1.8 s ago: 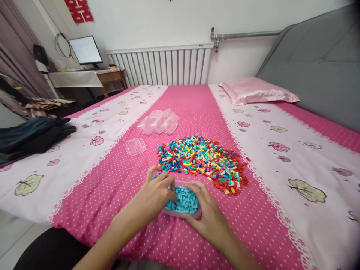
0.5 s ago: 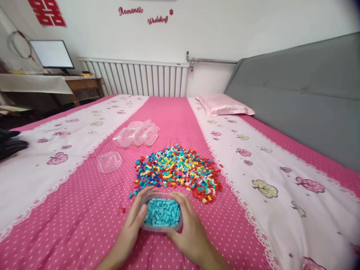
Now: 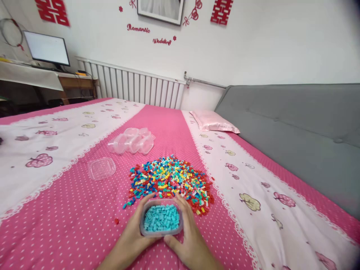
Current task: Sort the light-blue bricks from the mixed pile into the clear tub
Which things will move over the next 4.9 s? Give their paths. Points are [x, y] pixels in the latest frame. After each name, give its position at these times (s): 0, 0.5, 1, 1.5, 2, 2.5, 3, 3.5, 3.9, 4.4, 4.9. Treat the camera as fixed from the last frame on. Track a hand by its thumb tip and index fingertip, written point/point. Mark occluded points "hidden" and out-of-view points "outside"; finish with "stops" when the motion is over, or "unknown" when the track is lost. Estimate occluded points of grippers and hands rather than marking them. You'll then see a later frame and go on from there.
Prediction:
clear plastic tub of light-blue bricks: [161, 218] [162, 216] [163, 217] [162, 218] [166, 222] [166, 223] stops
left hand: [164, 230]/[155, 196] [163, 228]/[154, 195] [164, 227]/[152, 194] [165, 230]/[152, 195] [167, 235]/[156, 200] [169, 237]/[159, 202] stops
right hand: [166, 234]/[175, 200] [189, 171]/[184, 169] [181, 175]/[184, 173] [187, 175]/[182, 172] [178, 211]/[175, 211] [172, 220]/[168, 224] [183, 222]/[179, 224] [179, 226]/[175, 234] [184, 223]/[180, 233] [181, 226]/[179, 233] [184, 221]/[181, 226]

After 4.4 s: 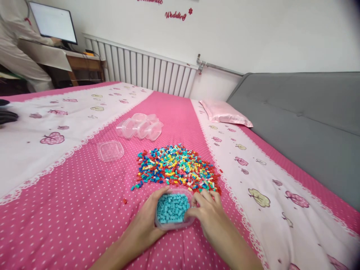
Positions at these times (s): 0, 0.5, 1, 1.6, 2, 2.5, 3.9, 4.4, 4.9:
right hand: [186, 213]/[184, 219] [190, 208]/[187, 213] [186, 209]/[184, 213] [185, 215]/[183, 218] [183, 212]/[185, 214] [183, 211]/[183, 211] [192, 204]/[185, 212] [195, 205]/[188, 214] [190, 210]/[183, 218]

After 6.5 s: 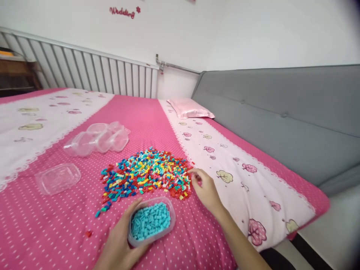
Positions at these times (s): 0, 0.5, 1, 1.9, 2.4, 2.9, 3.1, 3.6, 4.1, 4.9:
left hand: [149, 232]/[141, 203] [148, 230]/[138, 199] [149, 232]/[139, 200] [148, 231]/[139, 201] [147, 233]/[139, 201] [148, 233]/[140, 201] [147, 234]/[139, 202] [150, 236]/[141, 204] [155, 239]/[144, 203] [156, 241]/[146, 206]
right hand: [193, 177]/[187, 173] [169, 168]/[168, 164] [161, 172]/[165, 168] [166, 171]/[168, 167] [165, 173]/[167, 168] [164, 170]/[166, 166] [166, 170]/[167, 170] [161, 203]/[161, 206] [160, 217]/[158, 220] [166, 211]/[165, 214]

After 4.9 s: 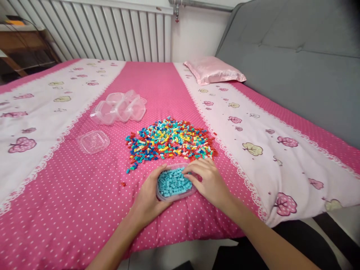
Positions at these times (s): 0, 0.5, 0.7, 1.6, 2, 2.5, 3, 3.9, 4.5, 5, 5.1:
clear plastic tub of light-blue bricks: [175, 183] [176, 183] [178, 186] [180, 189] stops
left hand: [176, 194]/[165, 167] [177, 196]/[166, 168] [178, 199]/[167, 168] [179, 203]/[171, 172] stops
right hand: [184, 173]/[184, 175] [189, 171]/[188, 177] [188, 171]/[187, 175] [187, 173]/[189, 177] [187, 173]/[185, 176] [192, 171]/[191, 172] [189, 173]/[189, 176] [191, 173]/[190, 175] [193, 169]/[192, 173] [188, 175]/[185, 176] [188, 176]/[185, 176]

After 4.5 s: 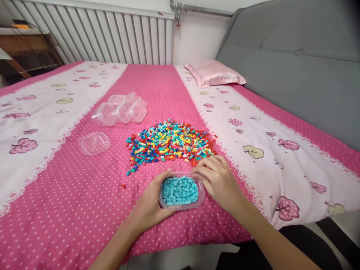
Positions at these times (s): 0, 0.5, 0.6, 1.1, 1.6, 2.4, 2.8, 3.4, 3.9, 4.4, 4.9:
right hand: [194, 172]/[192, 176] [189, 178]/[185, 179] [189, 178]/[185, 178] [208, 159]/[203, 161] [211, 151]/[203, 146] [201, 144]/[199, 145] [202, 140]/[200, 140] [192, 145]/[189, 148] [189, 147]/[192, 146] [201, 152]/[199, 152] [182, 180]/[179, 180]

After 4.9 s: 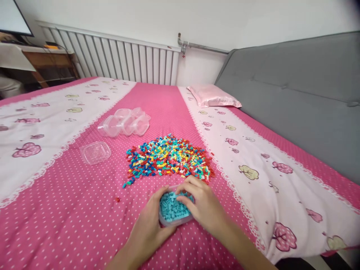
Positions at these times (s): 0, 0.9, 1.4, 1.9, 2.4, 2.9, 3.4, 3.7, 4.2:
right hand: [179, 197]/[176, 197] [188, 187]/[183, 188] [178, 205]/[177, 207] [181, 206]/[180, 207] [178, 204]/[176, 206] [181, 201]/[175, 198] [180, 208]/[180, 208] [181, 203]/[183, 208] [179, 202]/[181, 202]

